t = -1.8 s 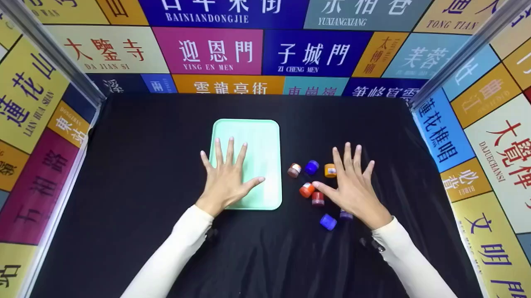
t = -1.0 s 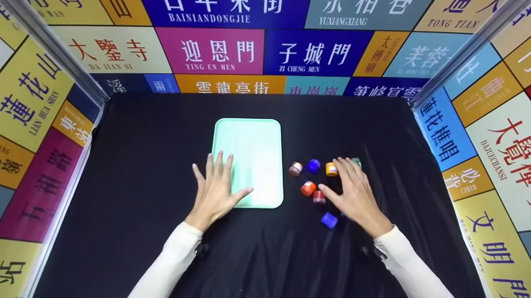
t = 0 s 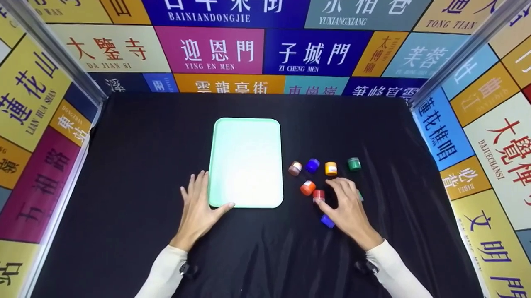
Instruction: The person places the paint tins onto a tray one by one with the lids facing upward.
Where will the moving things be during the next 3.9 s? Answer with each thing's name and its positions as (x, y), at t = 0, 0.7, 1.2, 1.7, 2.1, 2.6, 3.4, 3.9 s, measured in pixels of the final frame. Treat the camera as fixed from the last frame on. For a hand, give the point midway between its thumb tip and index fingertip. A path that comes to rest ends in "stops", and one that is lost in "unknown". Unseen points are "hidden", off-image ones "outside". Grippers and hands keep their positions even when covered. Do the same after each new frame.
dark red paint tin: (319, 196) (319, 196) (319, 196) (322, 192) (322, 184) (312, 181) (290, 174) (277, 168)
right hand: (326, 187) (324, 191) (323, 195) (326, 190) (327, 183) (317, 179) (297, 171) (284, 165)

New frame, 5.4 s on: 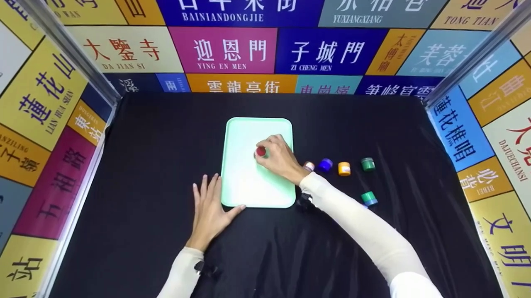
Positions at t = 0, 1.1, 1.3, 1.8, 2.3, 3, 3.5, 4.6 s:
right hand: (262, 147) (266, 139) (271, 139) (289, 142) (310, 157) (335, 174) (347, 176) (373, 190)

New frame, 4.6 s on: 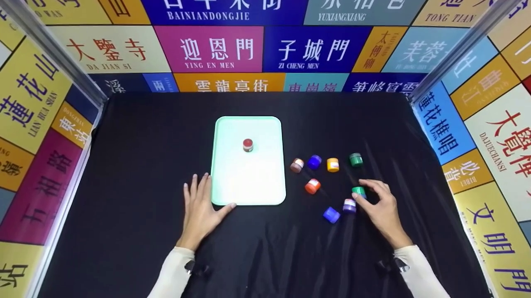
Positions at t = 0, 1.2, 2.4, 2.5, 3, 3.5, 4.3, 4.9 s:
teal green paint tin: (358, 193) (361, 191) (361, 188) (361, 188) (363, 182) (349, 172) (325, 166) (303, 163)
right hand: (361, 184) (367, 188) (366, 187) (367, 186) (368, 180) (355, 168) (329, 163) (307, 160)

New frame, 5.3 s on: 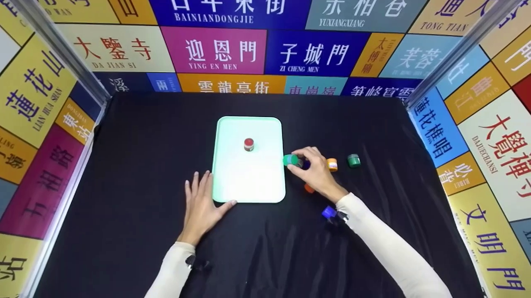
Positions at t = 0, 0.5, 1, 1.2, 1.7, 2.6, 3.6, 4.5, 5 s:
teal green paint tin: (291, 161) (277, 160) (261, 159) (257, 159) (253, 159) (245, 159) stops
right hand: (295, 157) (281, 157) (266, 156) (263, 156) (257, 155) (250, 155) (270, 153) (298, 155) (310, 155)

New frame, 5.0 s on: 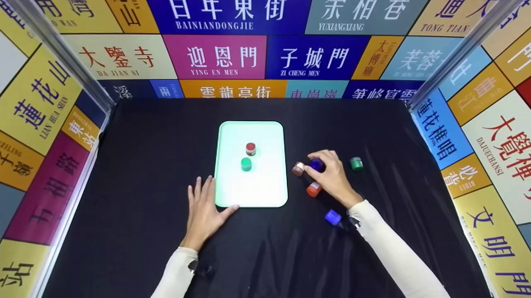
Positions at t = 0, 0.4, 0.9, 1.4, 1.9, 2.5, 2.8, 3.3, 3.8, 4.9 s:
yellow paint tin: (334, 168) (334, 168) (334, 168) (337, 168) (339, 168) (338, 168) (336, 170) (338, 168) (335, 167) (310, 167)
right hand: (312, 158) (324, 159) (334, 163) (341, 163) (342, 163) (342, 165) (339, 167) (340, 165) (338, 164) (312, 165)

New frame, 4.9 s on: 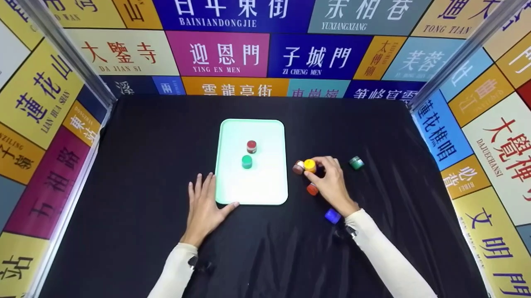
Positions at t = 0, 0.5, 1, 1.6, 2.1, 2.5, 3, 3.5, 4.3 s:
yellow paint tin: (310, 166) (298, 167) (282, 169) (259, 173) (248, 175) (246, 177) stops
right hand: (313, 164) (301, 164) (285, 166) (262, 170) (251, 173) (250, 175) (256, 177) (271, 176) (302, 171)

